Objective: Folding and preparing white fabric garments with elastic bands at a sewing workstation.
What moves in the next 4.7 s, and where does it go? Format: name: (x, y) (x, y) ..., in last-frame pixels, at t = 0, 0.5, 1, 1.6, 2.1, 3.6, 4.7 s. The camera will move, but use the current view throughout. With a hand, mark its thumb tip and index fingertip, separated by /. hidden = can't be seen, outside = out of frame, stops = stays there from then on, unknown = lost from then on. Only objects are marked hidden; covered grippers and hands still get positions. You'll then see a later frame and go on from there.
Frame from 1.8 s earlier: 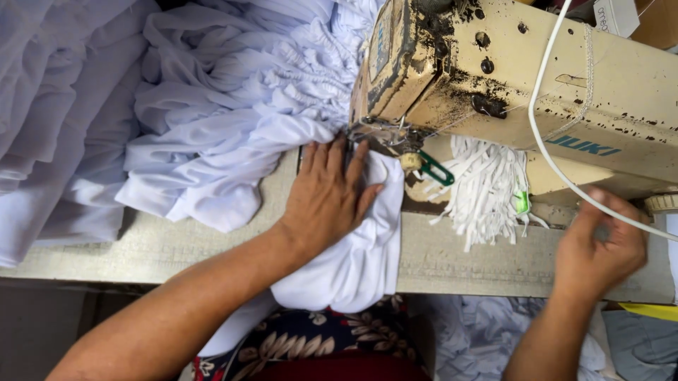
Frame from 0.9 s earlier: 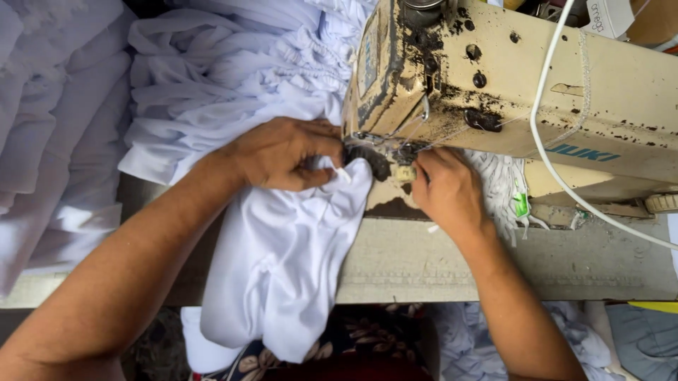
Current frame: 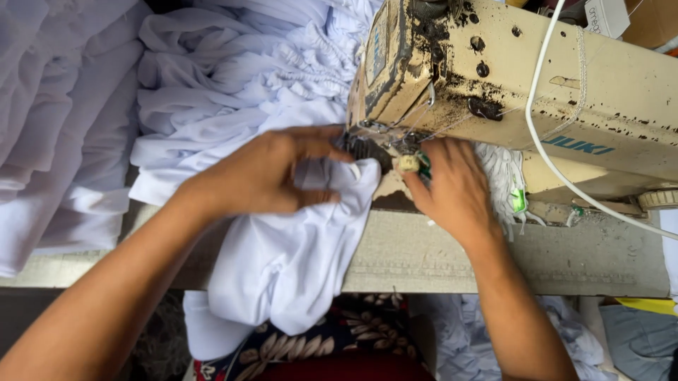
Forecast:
green thread snips: (423, 164) (436, 173) stops
white fabric garment: (291, 249) (288, 225) (273, 241) (280, 244) (295, 232) (269, 233) (265, 206)
left hand: (332, 204)/(348, 168) (218, 266)/(251, 210) (343, 167)/(333, 149) (330, 197)/(331, 162) (303, 171)/(329, 151) (324, 194)/(338, 182) (348, 260)/(325, 261)
right hand: (402, 167)/(420, 151) (365, 222)/(367, 212) (339, 280)/(342, 278) (350, 271)/(352, 286) (350, 271)/(350, 282) (346, 243)/(336, 241) (364, 266)/(357, 281)

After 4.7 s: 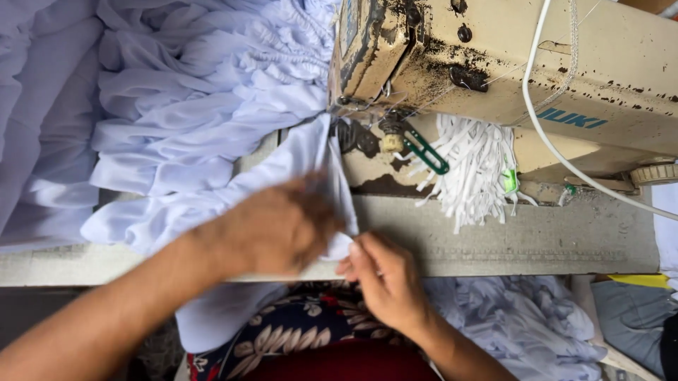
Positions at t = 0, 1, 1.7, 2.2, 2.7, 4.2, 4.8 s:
white fabric garment: (249, 190) (236, 218) (260, 222) (259, 209) (264, 225) (285, 169) (275, 173)
left hand: (337, 244)/(314, 246) (309, 165)/(317, 157) (332, 182)/(316, 154) (326, 297)/(336, 275) (321, 188)/(336, 176) (301, 214)/(292, 203) (321, 184)/(332, 171)
right hand: (354, 249)/(347, 265) (335, 191)/(322, 190) (310, 272)/(327, 279) (344, 262)/(330, 249) (335, 236)/(324, 234) (330, 188)/(321, 187) (335, 217)/(321, 217)

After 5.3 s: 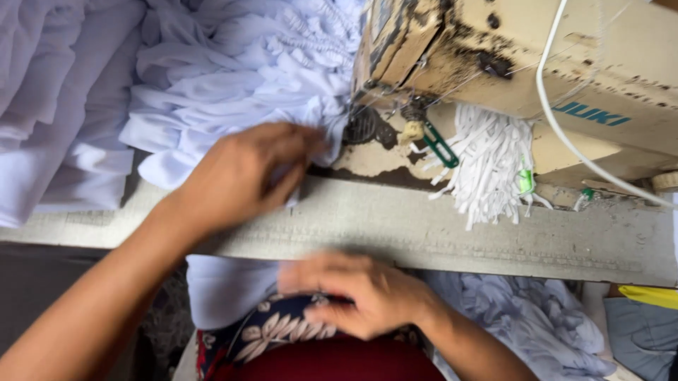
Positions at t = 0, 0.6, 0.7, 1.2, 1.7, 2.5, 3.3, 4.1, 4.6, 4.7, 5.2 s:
white fabric garment: (302, 132) (261, 157) stops
white fabric garment: (228, 289) (240, 269) (243, 266) (219, 292) (280, 315) (304, 298) (360, 234) (361, 213) (359, 203) (358, 202) (358, 208)
left hand: (298, 154)/(329, 146) (290, 268)/(280, 256) (278, 267)/(280, 251) (207, 325)/(210, 314) (234, 325)/(232, 306) (262, 344)/(285, 276) (344, 175)/(341, 177) (348, 176)/(357, 160) (364, 263)/(381, 244) (361, 267)/(376, 251) (328, 279)/(346, 252)
right hand: (306, 318)/(284, 287) (291, 287)/(300, 275) (290, 285)/(300, 275) (260, 350)/(229, 326) (288, 341)/(260, 315) (302, 295)/(273, 281) (385, 180)/(397, 192) (466, 187)/(465, 178) (490, 133)/(479, 109) (480, 129)/(468, 109) (472, 189)/(475, 204)

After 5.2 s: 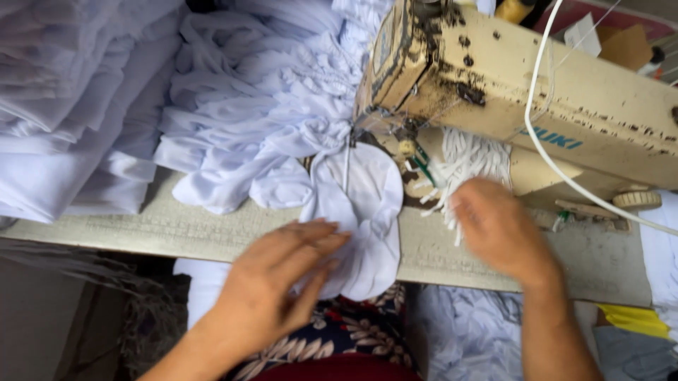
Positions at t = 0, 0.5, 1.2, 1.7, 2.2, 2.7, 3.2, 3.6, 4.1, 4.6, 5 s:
white fabric garment: (355, 217) (349, 217) (349, 217) (349, 217) (349, 217) (345, 233) (346, 231) (346, 229) (342, 224) (341, 225) (348, 228)
white elastic strip: (458, 212) (341, 254) (297, 198) (343, 247) (337, 244) (358, 199) (360, 199) (360, 197) (349, 190) (349, 187) (349, 182)
left hand: (329, 268)/(346, 243) (306, 267)/(331, 247) (171, 186)/(177, 178) (327, 232)/(336, 196) (339, 219)/(354, 200) (349, 164)/(346, 162) (346, 164)/(345, 160) (346, 165)/(345, 148) (332, 159)/(340, 158) (340, 147)/(341, 153) (382, 181)/(365, 136)
right hand: (456, 202)/(459, 216) (372, 252)/(363, 248) (445, 222)/(444, 211) (354, 245)/(351, 233) (344, 224)/(350, 218) (363, 170)/(360, 166) (360, 172)/(360, 168) (362, 167)/(362, 152) (372, 161)/(352, 155) (373, 164)/(364, 153) (582, 209)/(584, 201)

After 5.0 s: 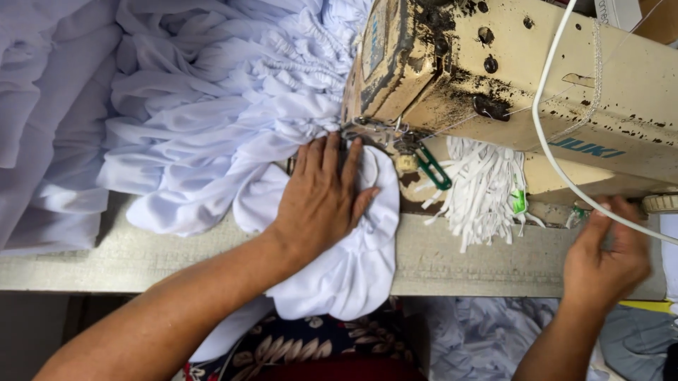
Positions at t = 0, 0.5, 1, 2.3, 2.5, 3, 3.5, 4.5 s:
white fabric garment: (341, 249) (340, 247) (301, 236) (345, 258) (345, 258) (345, 258) (345, 258) (308, 227)
bunch of gathered white garments: (222, 101) (222, 101) (222, 101) (259, 142) (319, 254) outside (527, 343) (545, 355)
left hand: (379, 189)/(358, 136) (370, 194)/(365, 143) (332, 169)/(343, 165) (265, 156)/(212, 82) (306, 307)/(251, 186) outside/(468, 378) (342, 259)/(346, 229) (238, 265)/(265, 210)
right hand: (605, 210)/(607, 200) (514, 189)/(517, 190) (429, 152)/(431, 163) (346, 339)/(340, 298) outside/(320, 291) outside (521, 328)/(562, 335) (368, 211)/(379, 197)

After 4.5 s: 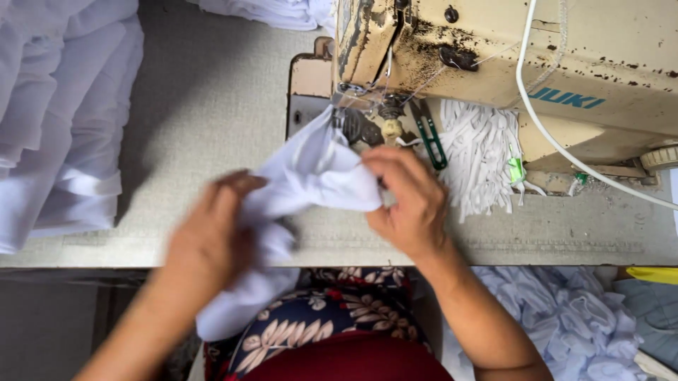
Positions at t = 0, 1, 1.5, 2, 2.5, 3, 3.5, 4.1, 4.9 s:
white fabric garment: (297, 190) (249, 193) (231, 180) (245, 167) (225, 163) (260, 191) (239, 170) (255, 158) (258, 197)
left hand: (238, 236)/(260, 183) (322, 271)/(346, 248) (321, 185)/(339, 168) (284, 129)/(292, 117) (327, 156)/(324, 137) (319, 270)/(350, 241) (315, 198)/(338, 179) (283, 165)/(291, 128) (333, 298)/(344, 270)
right hand: (355, 176)/(366, 162) (348, 243)/(335, 229) (340, 236)/(330, 229) (338, 153)/(327, 147) (310, 255)/(321, 250) (350, 240)/(362, 179) (336, 241)/(328, 240) (332, 163)/(316, 142) (347, 244)/(347, 221)

